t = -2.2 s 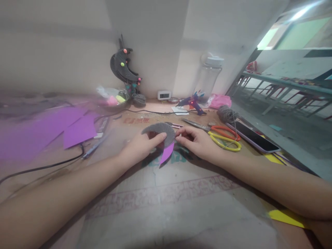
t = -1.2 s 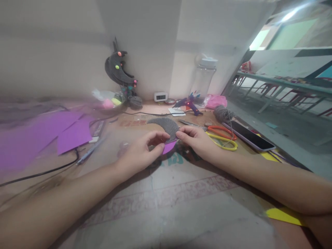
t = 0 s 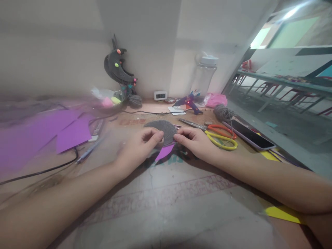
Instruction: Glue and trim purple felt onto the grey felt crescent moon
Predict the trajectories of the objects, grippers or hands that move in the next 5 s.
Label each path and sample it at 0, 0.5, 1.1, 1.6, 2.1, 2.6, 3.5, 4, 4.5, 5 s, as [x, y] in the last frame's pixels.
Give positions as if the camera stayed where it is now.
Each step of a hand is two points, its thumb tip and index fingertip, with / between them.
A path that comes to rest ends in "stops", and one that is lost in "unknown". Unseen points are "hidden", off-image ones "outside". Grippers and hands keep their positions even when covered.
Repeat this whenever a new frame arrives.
grey crescent moon with purple tip: [168, 133] [165, 135] [167, 133] [168, 132] [167, 131] [168, 132] [168, 130] [166, 133] [162, 134] [159, 131]
left hand: [164, 132]/[161, 143] [163, 133]/[159, 142] [165, 134]/[157, 145] [169, 145]/[167, 141] [163, 143]/[164, 138] [165, 145]/[166, 139] [169, 147]/[168, 138] [158, 130]/[158, 139] [161, 130]/[159, 140] [157, 126]/[151, 139]
right hand: [172, 136]/[177, 143] [173, 142]/[174, 145] [172, 137]/[176, 144] [171, 139]/[177, 146] [170, 146]/[173, 149] [170, 145]/[172, 147] [171, 142]/[175, 148] [173, 140]/[178, 147] [178, 131]/[171, 127] [176, 135]/[177, 138]

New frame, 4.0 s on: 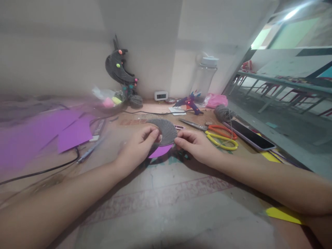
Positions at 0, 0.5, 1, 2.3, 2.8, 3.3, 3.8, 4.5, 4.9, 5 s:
grey crescent moon with purple tip: [167, 133] [163, 134] [160, 132] [160, 131] [161, 131] [163, 133] [164, 134] [162, 133] stops
left hand: [159, 130]/[159, 140] [162, 130]/[160, 140] [158, 126]/[152, 139] [158, 126]/[153, 138] [158, 127]/[152, 139] [161, 130]/[158, 141] [163, 132]/[159, 142] [160, 128]/[159, 139] [159, 127]/[154, 139] [159, 127]/[154, 139]
right hand: [173, 140]/[179, 147] [179, 131]/[172, 128] [176, 135]/[177, 139] [175, 135]/[171, 128] [171, 143]/[171, 148] [170, 142]/[168, 141] [169, 144]/[169, 146] [174, 134]/[169, 133] [175, 135]/[174, 140] [175, 138]/[173, 139]

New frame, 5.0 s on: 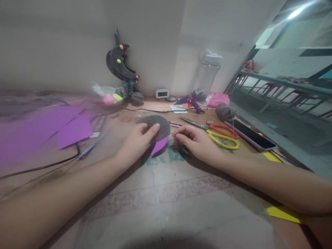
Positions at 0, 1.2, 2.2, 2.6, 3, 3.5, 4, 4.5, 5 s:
grey crescent moon with purple tip: [162, 129] [164, 129] [166, 135] [166, 136] [165, 135] [163, 132] stops
left hand: [160, 124]/[155, 137] [162, 125]/[155, 137] [166, 132]/[160, 143] [168, 134]/[159, 145] [167, 133]/[161, 144] [166, 127]/[159, 140] [165, 127]/[157, 137] stops
right hand: [176, 136]/[174, 137] [182, 134]/[176, 130] [177, 142]/[169, 134] [176, 143]/[169, 137] [177, 144]/[169, 136] [187, 127]/[181, 122] [192, 124]/[187, 119] [182, 130]/[173, 123] [188, 122]/[184, 123]

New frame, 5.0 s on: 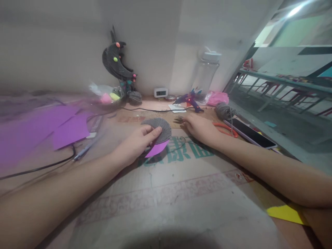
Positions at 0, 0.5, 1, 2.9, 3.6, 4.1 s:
small pink thread snips: [181, 122] [172, 144] [172, 143] [175, 145] [174, 142] [173, 142]
right hand: [187, 122]/[183, 122] [173, 151]/[173, 143] [174, 148]/[173, 139] [175, 150]/[175, 141] [176, 145]/[178, 139] [176, 146]/[179, 139]

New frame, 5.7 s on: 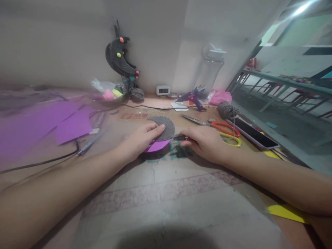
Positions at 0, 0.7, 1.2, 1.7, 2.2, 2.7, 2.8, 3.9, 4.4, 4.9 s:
small pink thread snips: [181, 138] [179, 138] [179, 138] [179, 137] [182, 137] [184, 125] stops
right hand: [179, 143]/[180, 137] [178, 142]/[181, 138] [178, 142]/[180, 137] [178, 141]/[180, 137] [178, 143]/[180, 138] [187, 120]/[181, 114] [184, 125]/[178, 121] [174, 144]/[172, 130] [180, 139]/[182, 141] [179, 142]/[179, 138]

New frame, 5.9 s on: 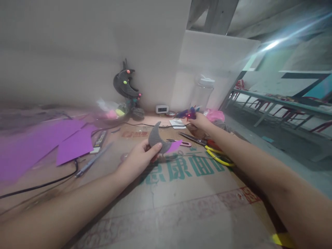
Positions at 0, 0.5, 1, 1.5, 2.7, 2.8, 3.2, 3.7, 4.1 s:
blue hot glue gun: [188, 114] [200, 127] [192, 159] [190, 156] [192, 154] [192, 154] [192, 153] [193, 151] [193, 150]
right hand: [187, 119]/[188, 117] [191, 133]/[189, 131] [187, 162]/[190, 157] [185, 161]/[188, 155] [186, 157]/[188, 152] [186, 156]/[189, 152] [186, 154]/[188, 148] stops

